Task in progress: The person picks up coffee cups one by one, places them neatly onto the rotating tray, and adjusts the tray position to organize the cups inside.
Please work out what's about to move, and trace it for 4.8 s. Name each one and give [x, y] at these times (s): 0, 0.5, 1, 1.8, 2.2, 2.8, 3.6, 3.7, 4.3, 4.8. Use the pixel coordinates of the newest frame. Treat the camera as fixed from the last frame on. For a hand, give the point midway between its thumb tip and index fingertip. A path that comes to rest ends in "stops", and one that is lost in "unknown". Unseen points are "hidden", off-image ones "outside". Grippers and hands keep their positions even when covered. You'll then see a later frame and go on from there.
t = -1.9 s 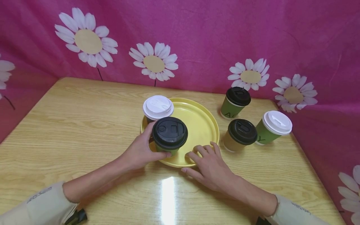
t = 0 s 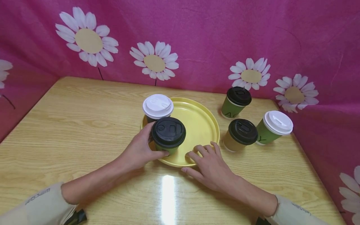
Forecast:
left hand: [169, 137] [167, 137] [160, 135] [158, 134] [162, 133] [171, 138] [179, 141] stops

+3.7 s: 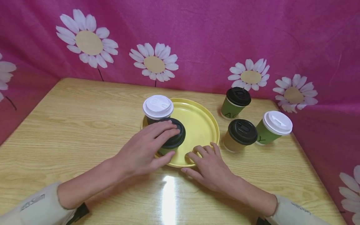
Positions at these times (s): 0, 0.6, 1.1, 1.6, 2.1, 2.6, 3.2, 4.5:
left hand: [179, 142] [179, 142] [179, 140] [178, 139] [178, 140] [177, 139] [176, 139] [168, 136]
right hand: [187, 162] [187, 163] [187, 162] [187, 162] [189, 162] [194, 159] [196, 157] [196, 157]

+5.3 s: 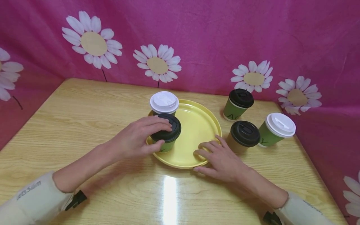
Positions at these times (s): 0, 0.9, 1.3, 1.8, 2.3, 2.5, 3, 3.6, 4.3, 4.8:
green paper cup with black lid: [165, 133] [163, 129] [162, 127] [160, 125] stops
dark paper cup with white lid: [164, 107] [168, 105] [169, 104] [171, 103] [173, 103] stops
left hand: [170, 136] [168, 133] [167, 131] [166, 128] [165, 126] stops
right hand: [196, 159] [191, 161] [188, 162] [185, 162] [183, 164] [182, 164] [182, 164] [184, 163] [188, 162] [188, 161]

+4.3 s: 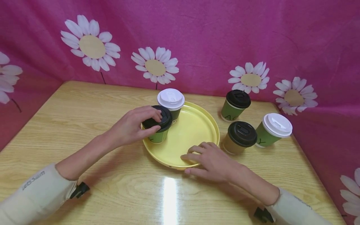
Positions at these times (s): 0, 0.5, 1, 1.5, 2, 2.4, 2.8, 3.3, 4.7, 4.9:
left hand: [163, 126] [162, 126] [165, 124] [175, 137] [182, 154] [181, 161] [177, 162] [177, 162] [173, 163] [174, 163]

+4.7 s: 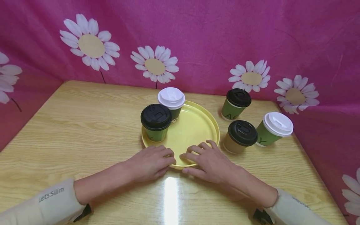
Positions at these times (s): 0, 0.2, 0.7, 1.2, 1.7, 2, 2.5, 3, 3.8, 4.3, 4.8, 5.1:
right hand: [184, 161] [184, 162] [191, 154] [200, 151] [211, 149] [219, 148] [233, 145] [245, 144] [257, 142] stops

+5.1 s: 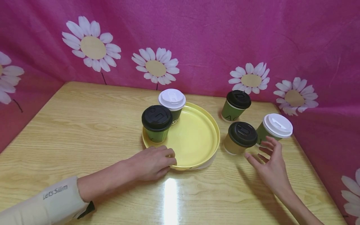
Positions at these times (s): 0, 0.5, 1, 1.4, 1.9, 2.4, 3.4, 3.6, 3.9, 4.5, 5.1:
brown paper cup with black lid: [241, 138] [241, 138] [241, 138] [241, 138] [241, 138] [241, 138] [241, 137] [241, 135] [240, 134] [238, 133] [229, 132]
right hand: [255, 144] [252, 145] [249, 146] [248, 144] [246, 141] [244, 139] [240, 137] [241, 135] [240, 135] [237, 133] [229, 132]

